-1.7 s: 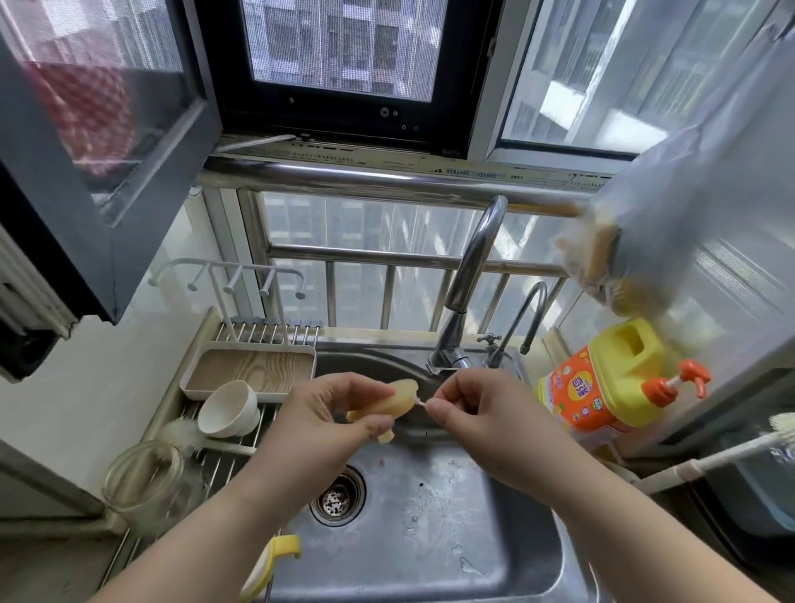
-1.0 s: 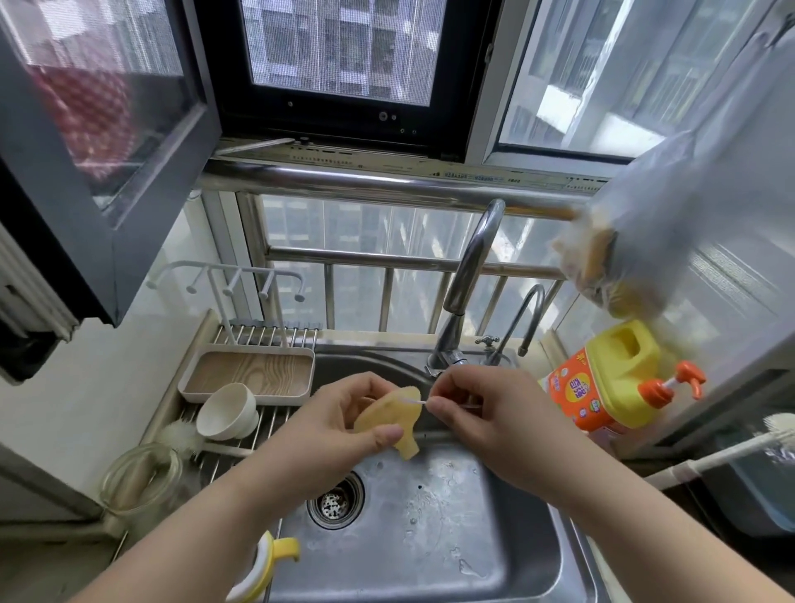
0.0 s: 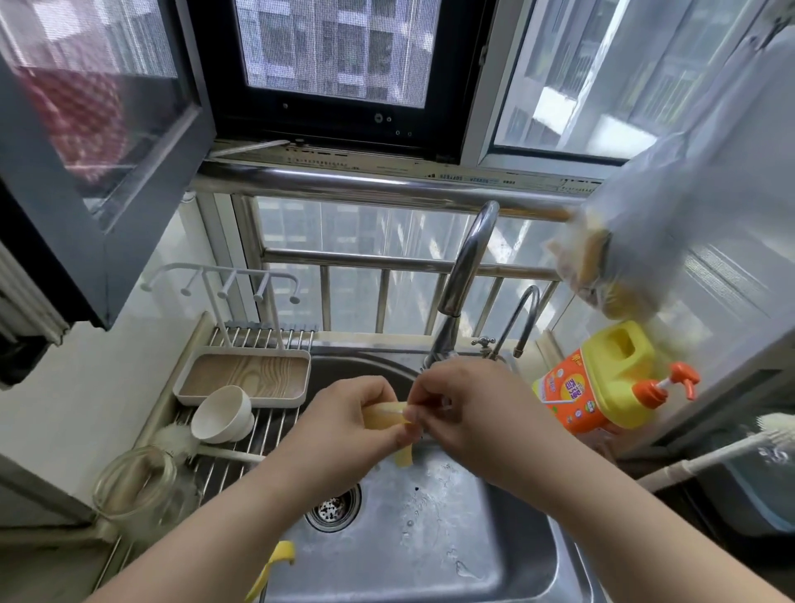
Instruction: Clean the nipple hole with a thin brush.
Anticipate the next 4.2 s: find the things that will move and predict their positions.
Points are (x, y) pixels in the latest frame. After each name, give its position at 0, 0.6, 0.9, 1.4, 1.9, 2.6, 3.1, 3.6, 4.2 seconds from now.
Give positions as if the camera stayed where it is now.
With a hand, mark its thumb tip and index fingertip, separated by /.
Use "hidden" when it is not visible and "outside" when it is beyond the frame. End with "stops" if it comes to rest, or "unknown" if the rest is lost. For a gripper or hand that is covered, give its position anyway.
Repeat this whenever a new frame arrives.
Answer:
thin white cleaning brush: (445, 405) (463, 400) (458, 409) (472, 397) (468, 409) (463, 405) (484, 400) (474, 396) (480, 401)
left hand: (421, 427)/(403, 423) (419, 434)/(400, 410) (418, 429)/(411, 418) (411, 427)/(406, 402) (416, 444)/(426, 428) (430, 445)/(430, 424) (428, 443)/(431, 407) (429, 434)/(411, 417) (418, 429)/(421, 403)
right hand: (401, 406)/(403, 413) (414, 401)/(420, 407) (414, 406)/(422, 414) (420, 401)/(431, 409) (420, 413)/(429, 418) (411, 409)/(426, 416) (435, 404)/(445, 408) (425, 401)/(437, 409) (432, 405)/(444, 415)

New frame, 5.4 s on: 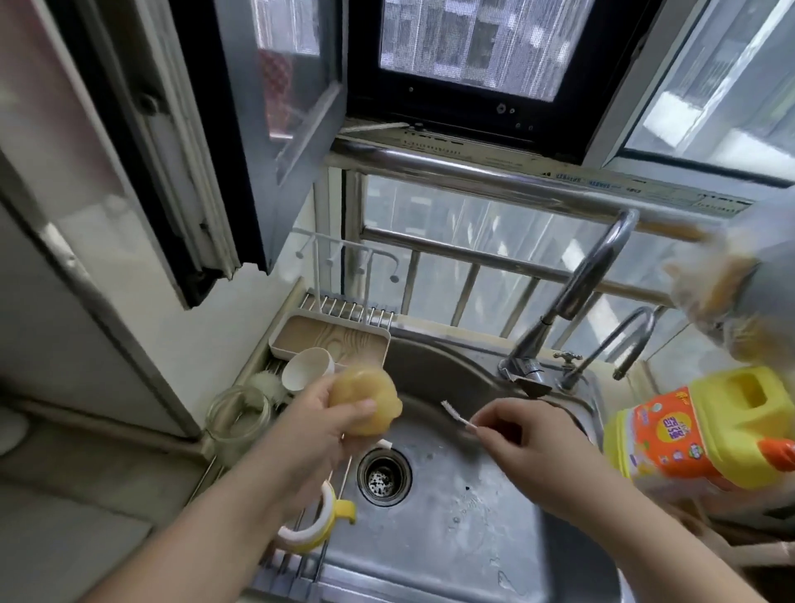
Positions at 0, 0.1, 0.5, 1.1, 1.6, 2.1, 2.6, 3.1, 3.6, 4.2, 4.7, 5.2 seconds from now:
yellow silicone bottle nipple: (369, 394) (370, 411) (359, 421) (371, 419) (395, 427) (359, 433) (375, 426) (393, 421) (412, 430) (454, 417) (461, 400) (461, 400)
thin white cleaning brush: (470, 424) (482, 428) (425, 430) (438, 423) (425, 412) (384, 439) (395, 446) (475, 460) (543, 472) (496, 370) (500, 381) (505, 385)
chrome gooseneck faucet with lever: (581, 288) (581, 288) (581, 288) (581, 288) (581, 288) (581, 288) (581, 288) (581, 288) (581, 288) (567, 292) stops
left hand: (378, 407)/(377, 381) (383, 437)/(376, 402) (369, 439)/(362, 394) (390, 464)/(389, 371) (418, 488)/(423, 388) (388, 487)/(390, 412) (397, 472)/(397, 411) (415, 453)/(406, 386) (417, 412)/(421, 427) (447, 391)/(452, 402) (451, 375)/(460, 387) (450, 375)/(461, 390)
right hand: (470, 426)/(466, 438) (443, 423)/(437, 415) (367, 440)/(375, 439) (444, 415)/(450, 428) (424, 394)/(422, 410) (394, 427)/(395, 439) (406, 432)/(407, 444) (444, 444)/(444, 453) (520, 462)/(525, 463) (494, 365)/(499, 376) (503, 376)/(506, 389) (505, 378)/(512, 393)

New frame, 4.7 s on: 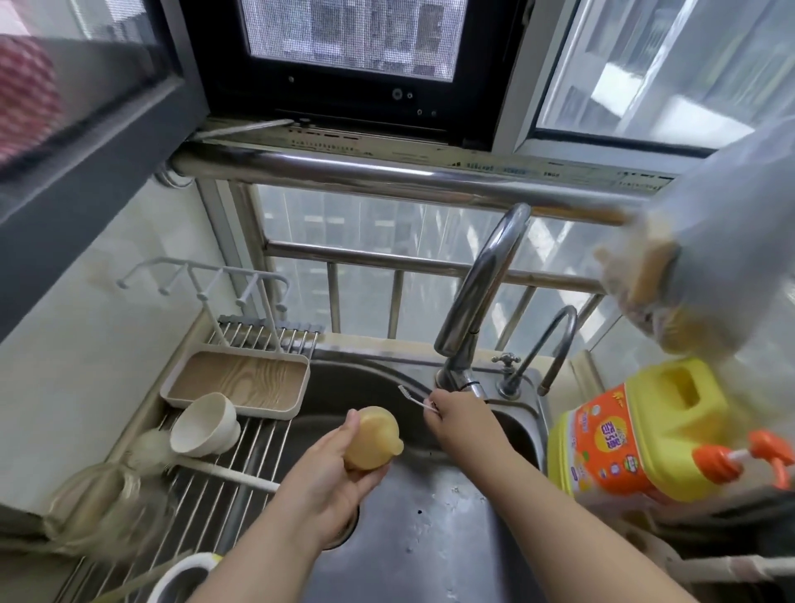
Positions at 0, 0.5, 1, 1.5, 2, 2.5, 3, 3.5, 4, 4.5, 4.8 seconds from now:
yellow silicone bottle nipple: (374, 439) (374, 440) (376, 443) (374, 448) (377, 448) (376, 453) (375, 503) (377, 529) (357, 545) (352, 546) (359, 528)
thin white cleaning brush: (425, 405) (429, 410) (442, 407) (449, 413) (449, 414) (449, 415) (435, 484) (407, 511) (395, 517) (416, 519) (417, 509)
left hand: (358, 413)/(376, 422) (357, 412)/(377, 424) (364, 417)/(379, 427) (361, 420)/(375, 431) (363, 422)/(379, 432) (367, 426)/(383, 440) (365, 482)/(384, 484) (369, 528)/(377, 534) (360, 538)/(350, 554) (352, 535)/(348, 552) (357, 526)/(349, 538)
right hand: (427, 399)/(434, 412) (428, 403)/(437, 419) (425, 403)/(423, 405) (428, 406)/(425, 409) (430, 409)/(426, 410) (428, 409)/(426, 404) (439, 482)/(435, 486) (408, 500)/(399, 502) (386, 509)/(387, 506) (381, 514)/(380, 515) (386, 504)/(383, 505)

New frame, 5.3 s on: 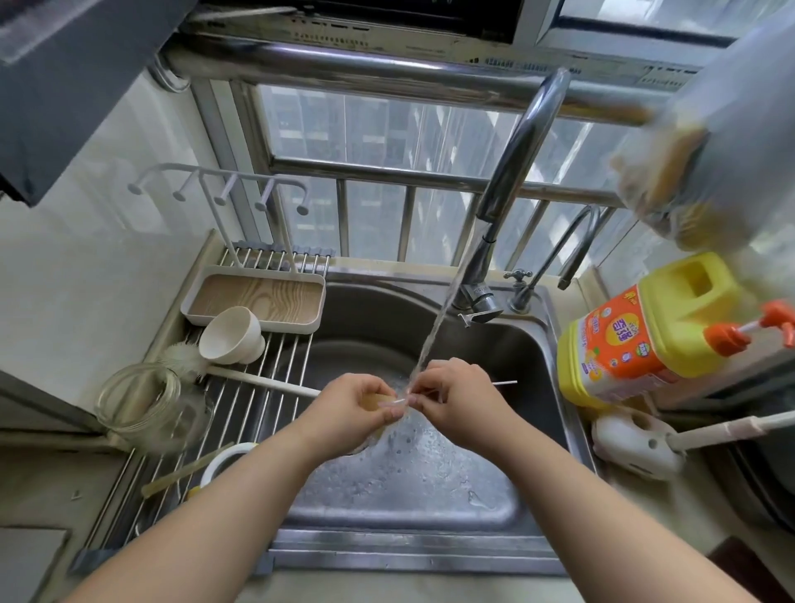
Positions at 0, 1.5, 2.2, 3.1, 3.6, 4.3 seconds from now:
yellow silicone bottle nipple: (378, 403) (389, 396) (397, 397) (395, 406) (382, 404) (376, 400)
thin white cleaning brush: (429, 395) (439, 387) (460, 388) (459, 401) (467, 419) (423, 413)
left hand: (406, 406)/(399, 402) (409, 407)/(399, 406) (416, 409)/(410, 403) (398, 397)/(404, 388) (379, 394)/(379, 394) (395, 413)/(385, 406)
right hand: (402, 391)/(402, 394) (409, 388)/(411, 392) (423, 388)/(428, 395) (426, 398)/(431, 407) (436, 414)/(437, 420) (426, 403)/(421, 412)

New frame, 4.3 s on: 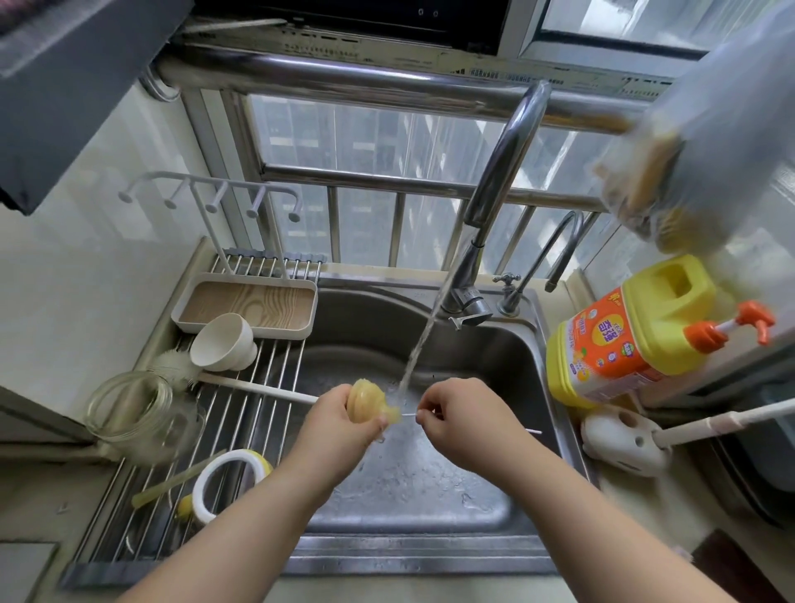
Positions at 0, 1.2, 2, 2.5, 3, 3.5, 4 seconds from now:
yellow silicone bottle nipple: (369, 403) (349, 410) (356, 413) (357, 421) (369, 419) (364, 393) (358, 373)
thin white cleaning brush: (415, 415) (423, 413) (420, 430) (416, 433) (413, 425) (530, 286) (508, 172)
left hand: (388, 416)/(377, 409) (366, 431)/(358, 416) (368, 432)/(360, 417) (371, 440)/(364, 421) (383, 438)/(372, 421) (376, 410)/(364, 389) (371, 386)/(356, 365)
right hand: (418, 405)/(414, 414) (421, 406)/(422, 414) (424, 422)/(422, 431) (420, 422)/(419, 432) (415, 417)/(416, 428) (526, 296)/(537, 318) (480, 193)/(468, 168)

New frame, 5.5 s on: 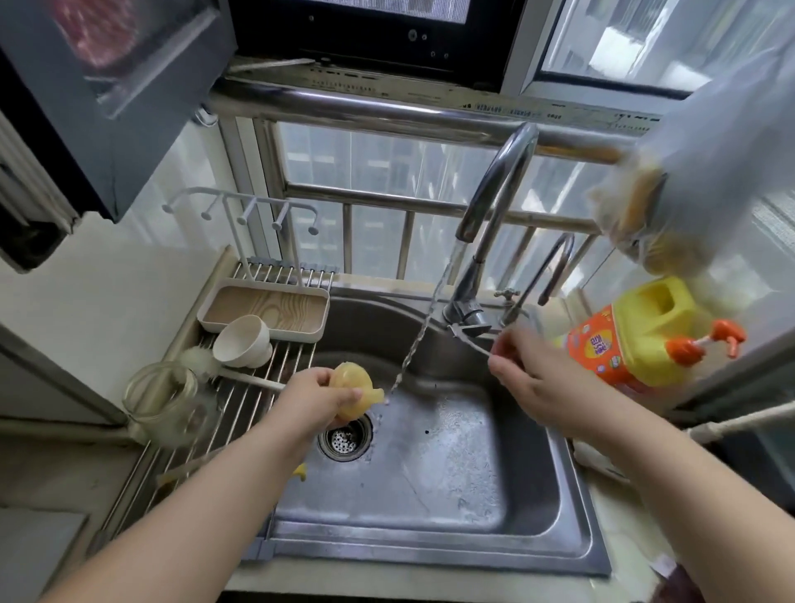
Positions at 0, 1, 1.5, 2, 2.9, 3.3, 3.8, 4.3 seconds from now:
yellow silicone bottle nipple: (354, 388) (363, 404) (371, 423) (380, 452) (384, 451) (371, 453) stops
thin white cleaning brush: (484, 352) (425, 413) (432, 414) (421, 443) (399, 449) (397, 447) (394, 445) (391, 442)
left hand: (362, 394)/(355, 383) (370, 413)/(361, 399) (365, 441)/(377, 436) (375, 451)/(382, 438) (373, 447)/(370, 445) (357, 440)/(362, 438) (357, 442)/(361, 441) (373, 450)/(369, 440)
right hand: (482, 360)/(494, 361) (429, 405)/(425, 414) (419, 419)/(430, 439) (401, 462)/(404, 467) (414, 443)/(409, 453) (392, 443)/(393, 456) (391, 447)/(395, 462) (392, 442)/(397, 455)

